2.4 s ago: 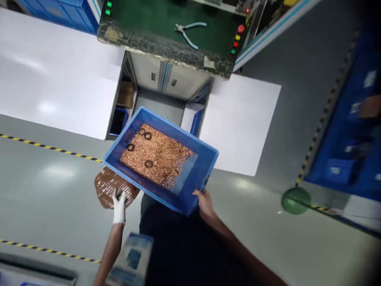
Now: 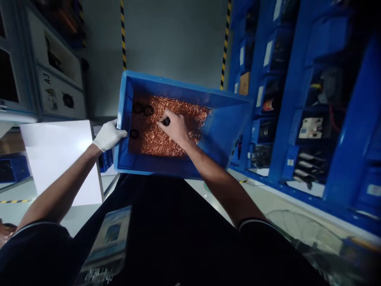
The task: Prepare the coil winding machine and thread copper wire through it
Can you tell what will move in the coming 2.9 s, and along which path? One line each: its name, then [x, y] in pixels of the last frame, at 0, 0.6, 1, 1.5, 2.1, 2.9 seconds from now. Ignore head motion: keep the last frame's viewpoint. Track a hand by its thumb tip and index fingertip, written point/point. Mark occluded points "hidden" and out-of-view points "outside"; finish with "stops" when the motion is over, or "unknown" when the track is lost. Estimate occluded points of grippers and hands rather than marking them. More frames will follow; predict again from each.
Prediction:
blue plastic bin for copper scraps: [179, 126] [172, 151] [167, 152] [169, 191] [177, 204] [60, 78]
small black ring: [166, 121] [155, 130] [153, 145] [148, 159] [141, 177] [72, 108]
small black ring: [148, 110] [152, 136] [151, 158] [146, 177] [141, 203] [30, 137]
small black ring: [138, 107] [138, 107] [138, 107] [137, 112] [142, 152] [109, 84]
small black ring: [134, 133] [134, 133] [134, 133] [134, 133] [134, 133] [116, 79]
left hand: [125, 134]/[125, 130] [118, 156]/[117, 150] [112, 161]/[111, 153] [115, 188]/[115, 177] [116, 211]/[114, 196] outside
right hand: [155, 121]/[158, 119] [144, 143]/[150, 129] [144, 154]/[144, 151] [123, 149]/[128, 136] [132, 213]/[133, 204] outside

